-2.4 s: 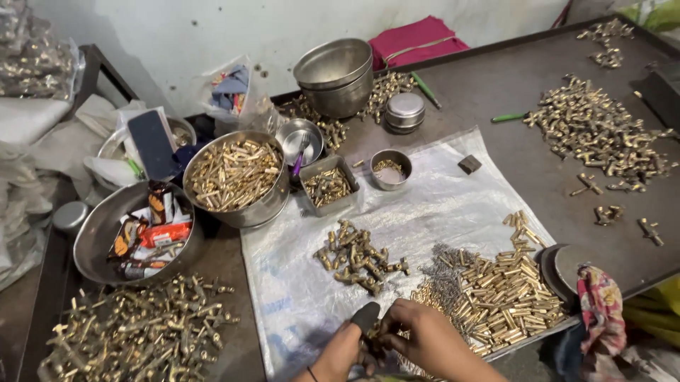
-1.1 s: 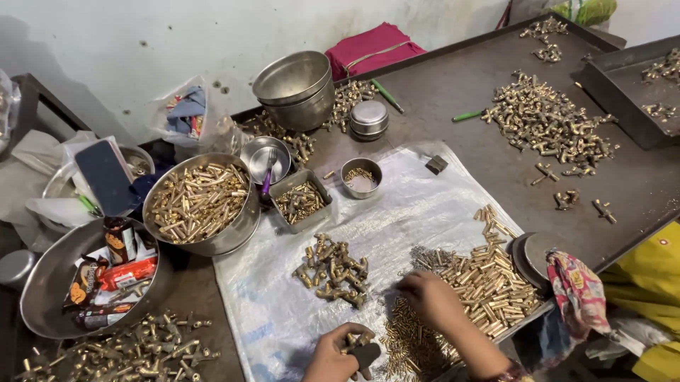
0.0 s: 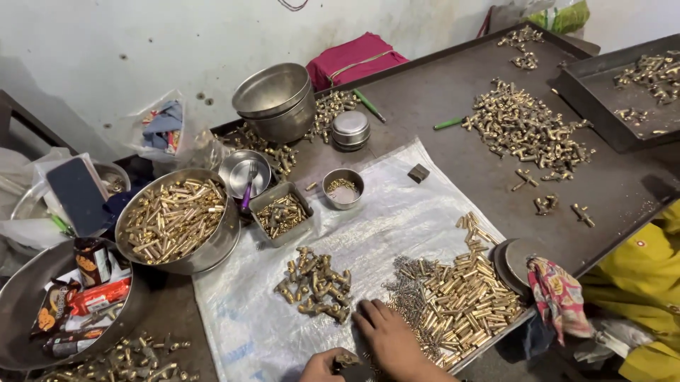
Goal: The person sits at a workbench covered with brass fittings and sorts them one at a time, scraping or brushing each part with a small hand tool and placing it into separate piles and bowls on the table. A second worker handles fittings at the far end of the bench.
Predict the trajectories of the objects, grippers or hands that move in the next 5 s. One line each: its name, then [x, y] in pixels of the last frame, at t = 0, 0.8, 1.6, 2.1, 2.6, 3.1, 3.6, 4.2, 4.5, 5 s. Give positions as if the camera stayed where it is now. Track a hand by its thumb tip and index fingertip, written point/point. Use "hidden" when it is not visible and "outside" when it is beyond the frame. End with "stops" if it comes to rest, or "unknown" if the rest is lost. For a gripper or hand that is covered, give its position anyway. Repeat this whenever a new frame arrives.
cross-shaped brass fitting: [344, 362] [333, 357] [347, 370] [332, 356] [330, 364] [339, 357] [361, 348] outside [343, 380] [333, 370]
left hand: [351, 373]/[356, 361] [349, 355]/[352, 353] outside/[357, 361] [352, 356]/[358, 354] [353, 363]/[355, 361] [359, 361]/[363, 355] [374, 365]/[375, 350] [364, 369]/[374, 368] [357, 353]/[364, 366] [335, 337]/[350, 364]
right hand: [371, 334]/[359, 310] [390, 327]/[389, 314] [358, 364]/[355, 355] [392, 327]/[394, 315] [438, 289]/[435, 278] [426, 305]/[434, 299] [386, 336]/[383, 330] [368, 361]/[368, 351] [403, 311]/[401, 303] [397, 324]/[383, 312]

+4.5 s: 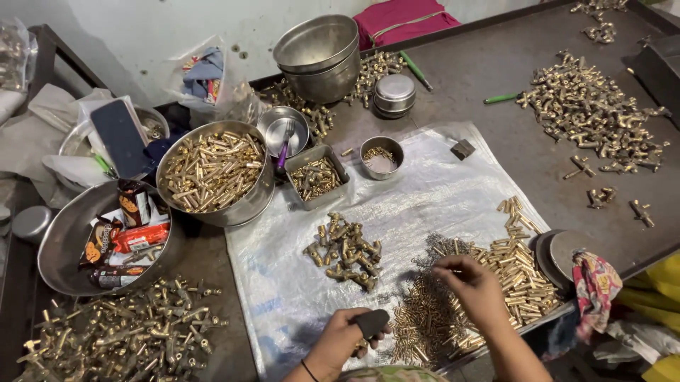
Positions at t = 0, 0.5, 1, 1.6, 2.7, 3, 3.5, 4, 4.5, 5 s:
cross-shaped brass fitting: [363, 342] [354, 331] [360, 330] [363, 331] [380, 322] [396, 302] [354, 323] [358, 327] [365, 330] [370, 325]
left hand: [379, 318]/[385, 331] [359, 300]/[371, 328] [359, 296]/[373, 328] [362, 298]/[378, 320] [379, 289]/[390, 303] [399, 300]/[405, 296] [354, 290]/[370, 319] [361, 293]/[373, 321] [361, 299]/[372, 322] [363, 310]/[372, 323]
right hand: [429, 285]/[428, 277] [419, 297]/[405, 284] [415, 294]/[413, 285] [381, 326]/[382, 316] [394, 318]/[397, 306] [431, 294]/[430, 286] [411, 299]/[405, 287] [385, 313]/[383, 303] [377, 325]/[379, 317] [380, 329]/[381, 319]

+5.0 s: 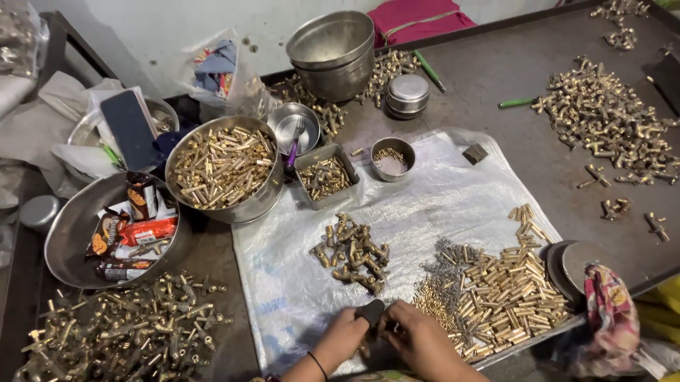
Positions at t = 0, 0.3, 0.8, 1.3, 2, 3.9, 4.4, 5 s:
small round steel tin: [407, 95] [407, 95] [407, 95] [407, 95] [407, 95] [450, 90] [591, 149] [586, 155]
cross-shaped brass fitting: [377, 330] [338, 304] [277, 265] stops
cross-shaped brass fitting: hidden hidden hidden [321, 252] [379, 321] hidden hidden [378, 293]
left hand: [369, 313]/[378, 326] [310, 269]/[301, 251] [324, 263]/[311, 253] [324, 267]/[316, 252] [383, 335]/[389, 322] unknown
right hand: [386, 334]/[388, 324] [403, 331]/[403, 315] [422, 312]/[421, 298] [426, 290]/[422, 274] [426, 309]/[427, 292] [440, 93]/[436, 83] [565, 171]/[578, 140] [437, 289]/[435, 265]

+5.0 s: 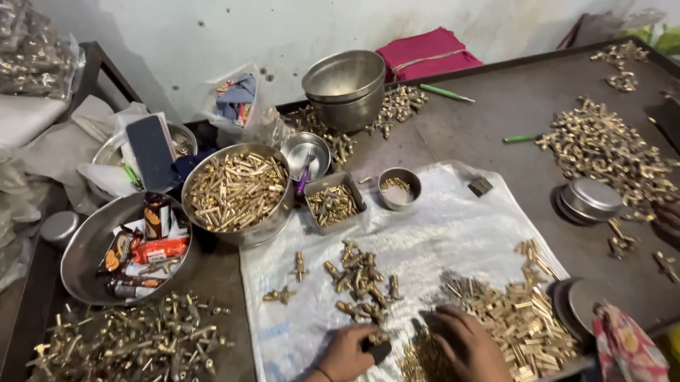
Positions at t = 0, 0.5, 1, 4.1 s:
cross-shaped brass fitting: [377, 338] [312, 346] [315, 362] hidden
left hand: [379, 351]/[378, 333] [328, 348]/[335, 338] [324, 377]/[330, 368] unknown
right hand: [437, 340]/[436, 314] [421, 381]/[415, 362] outside/[383, 371] [590, 286]/[592, 271]

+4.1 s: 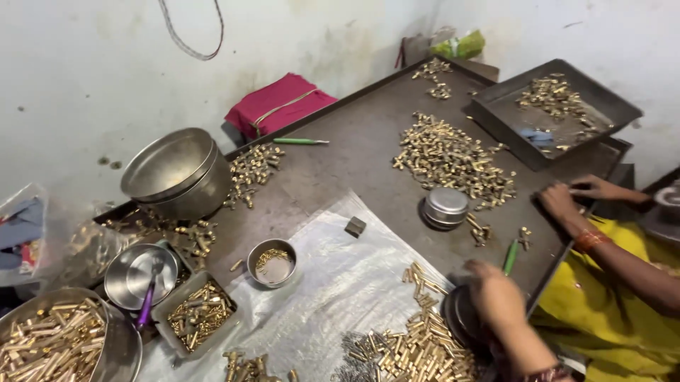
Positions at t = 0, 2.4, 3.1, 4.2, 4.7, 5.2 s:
right hand: [471, 283]/[468, 267] outside outside outside outside/[379, 371] outside

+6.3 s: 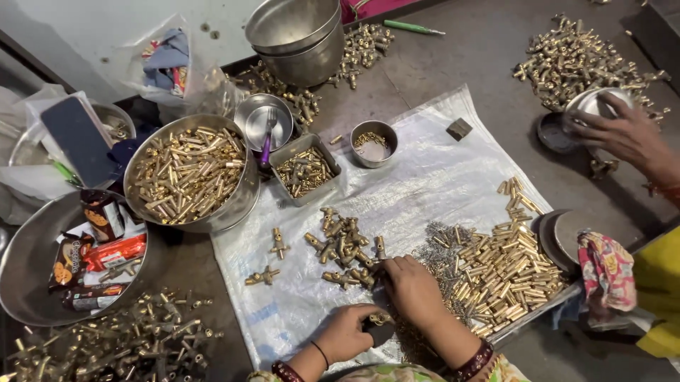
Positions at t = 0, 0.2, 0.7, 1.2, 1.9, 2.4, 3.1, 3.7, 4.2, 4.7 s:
left hand: [387, 332]/[386, 316] [371, 331]/[382, 312] [379, 332]/[384, 310] [392, 325]/[390, 311] [389, 327]/[385, 312] [365, 330]/[374, 310] [381, 312]/[378, 329] [380, 311]/[376, 329] [382, 312]/[386, 323] [377, 295]/[385, 316]
right hand: [392, 281]/[388, 264] [385, 304]/[382, 294] [396, 320]/[397, 313] [497, 228]/[491, 215] [502, 229]/[508, 220] [396, 298]/[388, 290] [386, 307]/[384, 298] [383, 320]/[384, 310] [415, 287]/[412, 277] [415, 287]/[416, 274]

